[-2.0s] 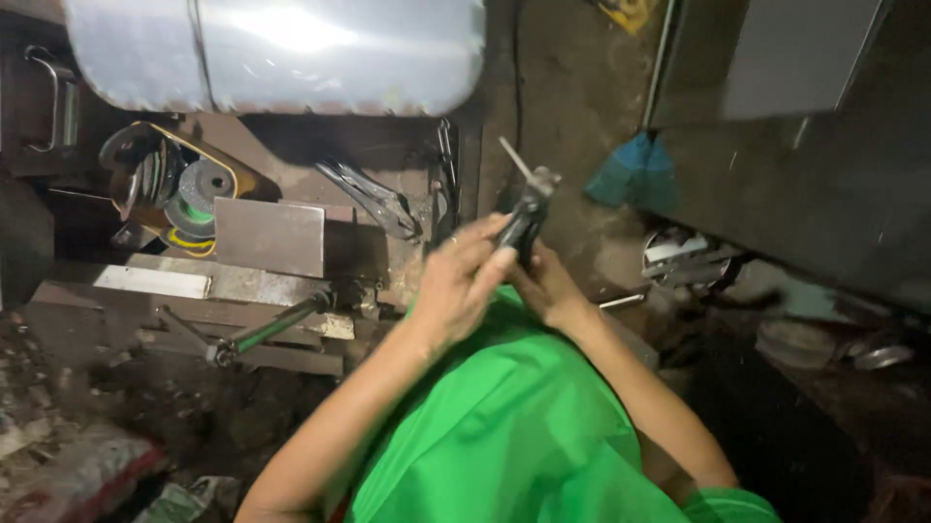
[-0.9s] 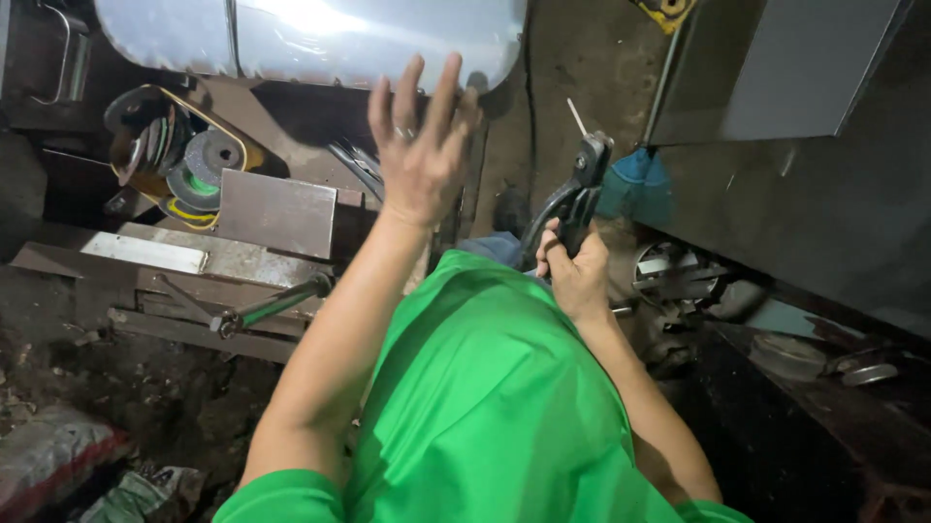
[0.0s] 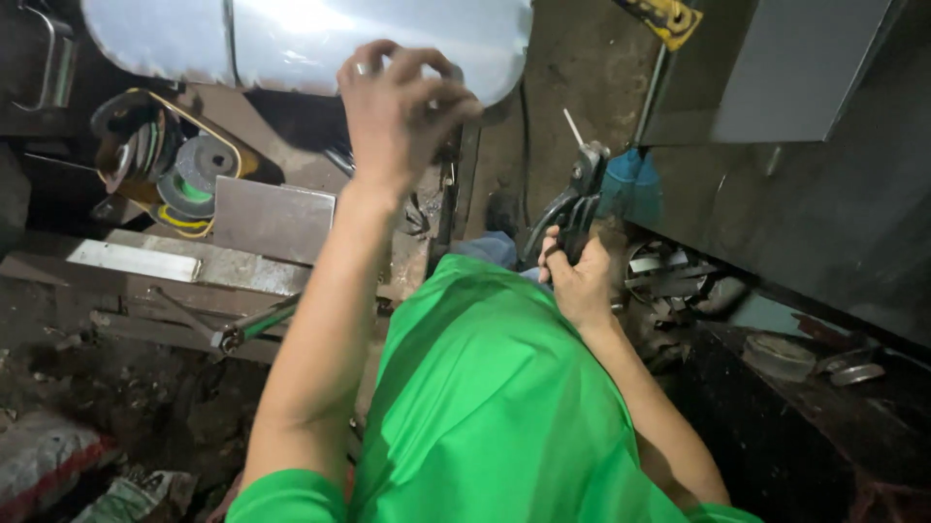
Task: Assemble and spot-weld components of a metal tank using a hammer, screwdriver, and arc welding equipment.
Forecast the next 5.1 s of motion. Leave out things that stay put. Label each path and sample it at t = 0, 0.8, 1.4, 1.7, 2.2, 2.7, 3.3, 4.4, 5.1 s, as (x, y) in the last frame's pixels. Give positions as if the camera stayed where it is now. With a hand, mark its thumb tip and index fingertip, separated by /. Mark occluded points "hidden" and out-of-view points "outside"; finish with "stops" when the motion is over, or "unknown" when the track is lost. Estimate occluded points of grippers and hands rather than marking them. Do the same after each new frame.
black welding electrode holder: (577, 206) (568, 206) (498, 187) (370, 185) (316, 9) (318, 5) outside outside outside
yellow-handled hammer: (655, 13) (655, 13) (655, 13) (655, 13) (552, 59) (589, 212) (518, 187) (556, 182) (514, 176)
left hand: (476, 114)/(460, 95) (504, 112)/(486, 74) (518, 226)/(523, 173) (434, 181)/(440, 168) (381, 60)/(352, 4) (375, 64)/outside (382, 61)/outside (377, 58)/outside (373, 50)/outside
right hand: (551, 241)/(553, 236) (546, 240)/(549, 233) (515, 232)/(522, 177) (512, 185)/(521, 138) (539, 139)/(557, 143) (542, 230)/(532, 253) (496, 206)/(488, 219) (507, 191)/(496, 230) (506, 200)/(492, 206)

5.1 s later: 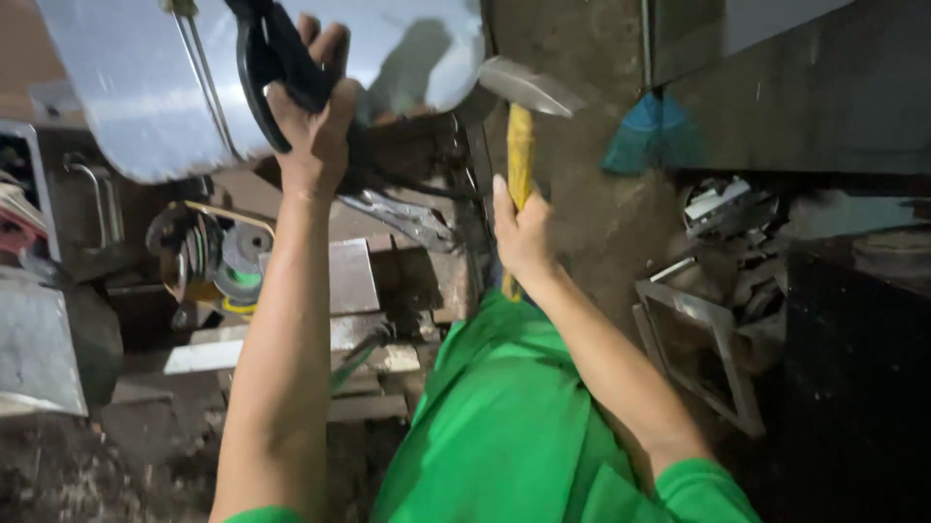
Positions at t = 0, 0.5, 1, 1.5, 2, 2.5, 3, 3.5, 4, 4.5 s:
black welding electrode holder: (276, 61) (284, 74) (280, 72) (291, 82) (289, 73) outside outside outside outside outside
yellow-handled hammer: (519, 163) (552, 193) (507, 191) (545, 160) (519, 37) outside stops
green-handled flat screwdriver: (195, 51) (195, 51) (195, 51) (195, 51) (195, 51) (195, 51) (304, 121) (427, 201) (455, 203) (515, 188)
left hand: (346, 96)/(314, 44) (344, 101)/(318, 46) (348, 93)/(329, 45) (346, 101)/(313, 45) (355, 85)/(300, 41) outside (263, 121)/(243, 139) (464, 245)/(444, 274) (505, 249)/(479, 282) (565, 225)/(521, 237)
right hand: (520, 189)/(509, 201) (518, 203)/(523, 217) (508, 200)/(518, 197) (520, 154)/(540, 153) (342, 5)/outside outside outside outside outside outside

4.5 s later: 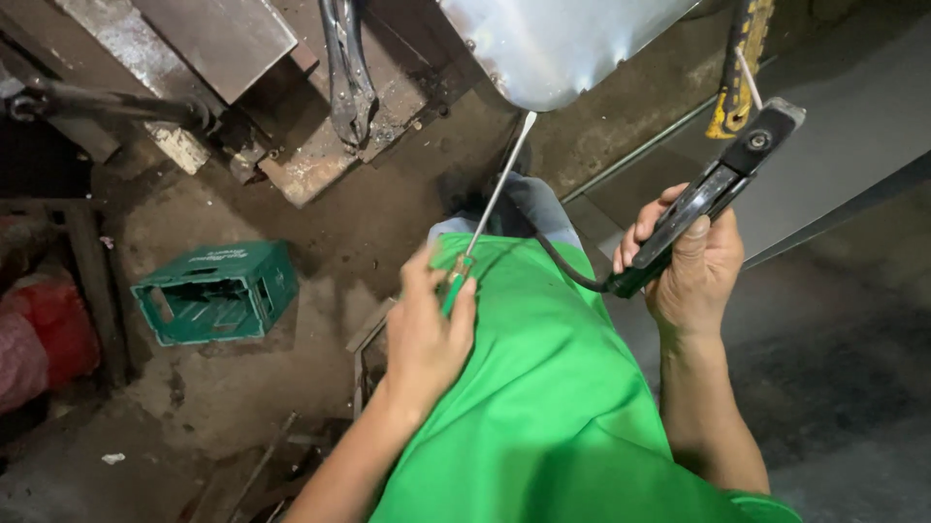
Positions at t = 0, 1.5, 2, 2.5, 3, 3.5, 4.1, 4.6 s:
black welding electrode holder: (706, 196) (661, 202) (652, 197) (651, 206) (656, 177) (642, 155) (563, 227) (534, 226)
green-handled flat screwdriver: (477, 235) (499, 212) (490, 206) (491, 205) (492, 204) (391, 158) (326, 16) (323, 48)
left hand: (464, 282)/(432, 252) (503, 274)/(493, 222) (488, 251)/(481, 213) (491, 246)/(484, 210) (497, 263)/(489, 210) (402, 190)/(380, 152) (386, 92)/(377, 50) (528, 124)/(579, 122)
right hand: (703, 224)/(672, 204) (655, 225)/(634, 202) (650, 215)/(627, 196) (648, 222)/(629, 203) (650, 194)/(630, 178) (629, 186)/(614, 161) (560, 243)/(553, 217) (520, 243)/(514, 232)

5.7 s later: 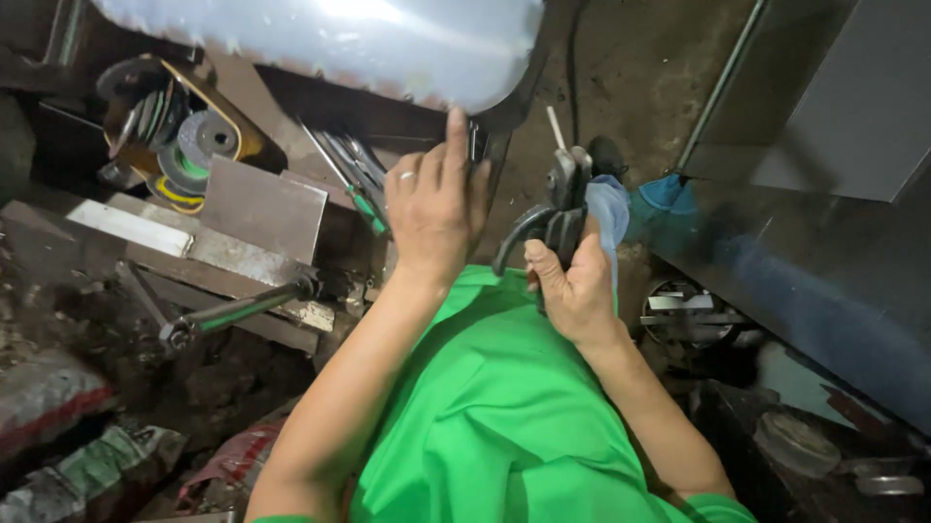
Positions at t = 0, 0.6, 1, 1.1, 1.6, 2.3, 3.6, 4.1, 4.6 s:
black welding electrode holder: (560, 215) (518, 223) (493, 219) (489, 220) (488, 213) (488, 211) (494, 216) (468, 221) (309, 164)
left hand: (488, 168)/(454, 116) (452, 194)/(444, 178) (448, 231)/(450, 217) (447, 229)/(450, 214) (448, 224)/(450, 210) (447, 224)/(448, 210) (452, 227)/(453, 213) (491, 289)/(493, 268) (383, 197)/(384, 217)
right hand: (531, 243)/(549, 223) (494, 250)/(528, 226) (475, 239)/(516, 212) (475, 238)/(515, 210) (473, 234)/(512, 210) (476, 234)/(512, 219) (477, 239)/(508, 216) (425, 244)/(451, 209) unknown

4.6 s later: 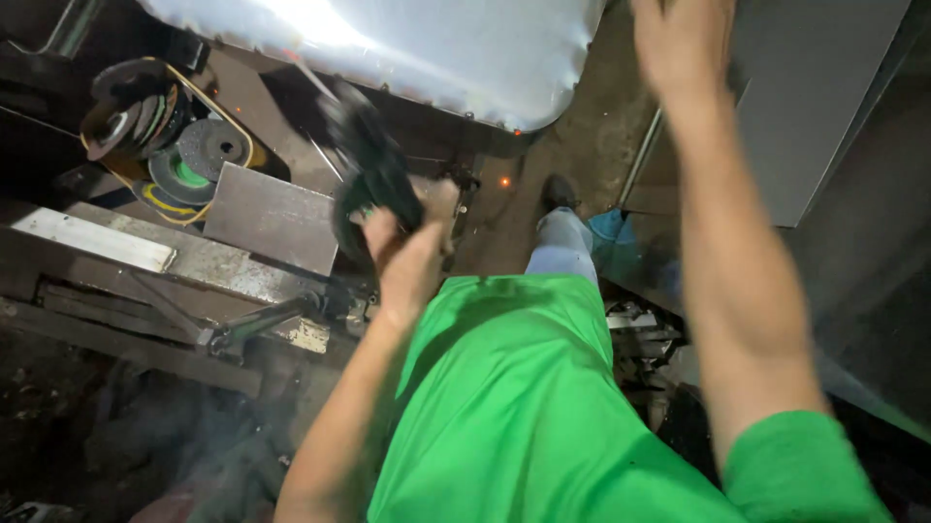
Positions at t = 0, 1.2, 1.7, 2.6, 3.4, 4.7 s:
black welding electrode holder: (374, 174) (406, 91) (405, 82) (430, 85) stops
yellow-handled hammer: hidden (547, 220) (554, 208) (619, 184) (611, 184) (581, 232)
left hand: (444, 207)/(440, 227) (449, 128)/(432, 98) (445, 121)/(409, 97) (491, 108)/(472, 111) (487, 107)/(468, 114) (479, 111)/(468, 107)

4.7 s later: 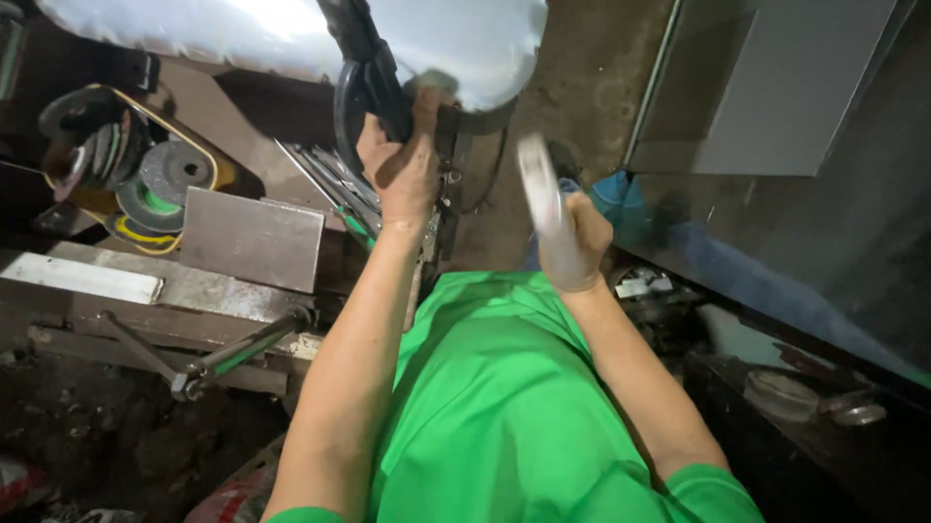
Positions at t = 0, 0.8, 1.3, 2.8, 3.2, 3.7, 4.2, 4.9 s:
black welding electrode holder: (371, 80) (367, 78) (366, 71) (573, 172) (573, 182) (558, 178) stops
yellow-handled hammer: (560, 218) (564, 189) (557, 182) (636, 265) (648, 283) (643, 284) stops
left hand: (432, 97)/(423, 94) (428, 83)/(420, 75) (429, 89)/(425, 84) (625, 211)/(603, 222) (617, 223)/(599, 240) (604, 218)/(591, 239) stops
right hand: (550, 201)/(557, 206) (541, 184)/(553, 171) (544, 180)/(541, 205) (578, 270)/(580, 246) (593, 276)/(589, 255) (586, 273)/(584, 252) stops

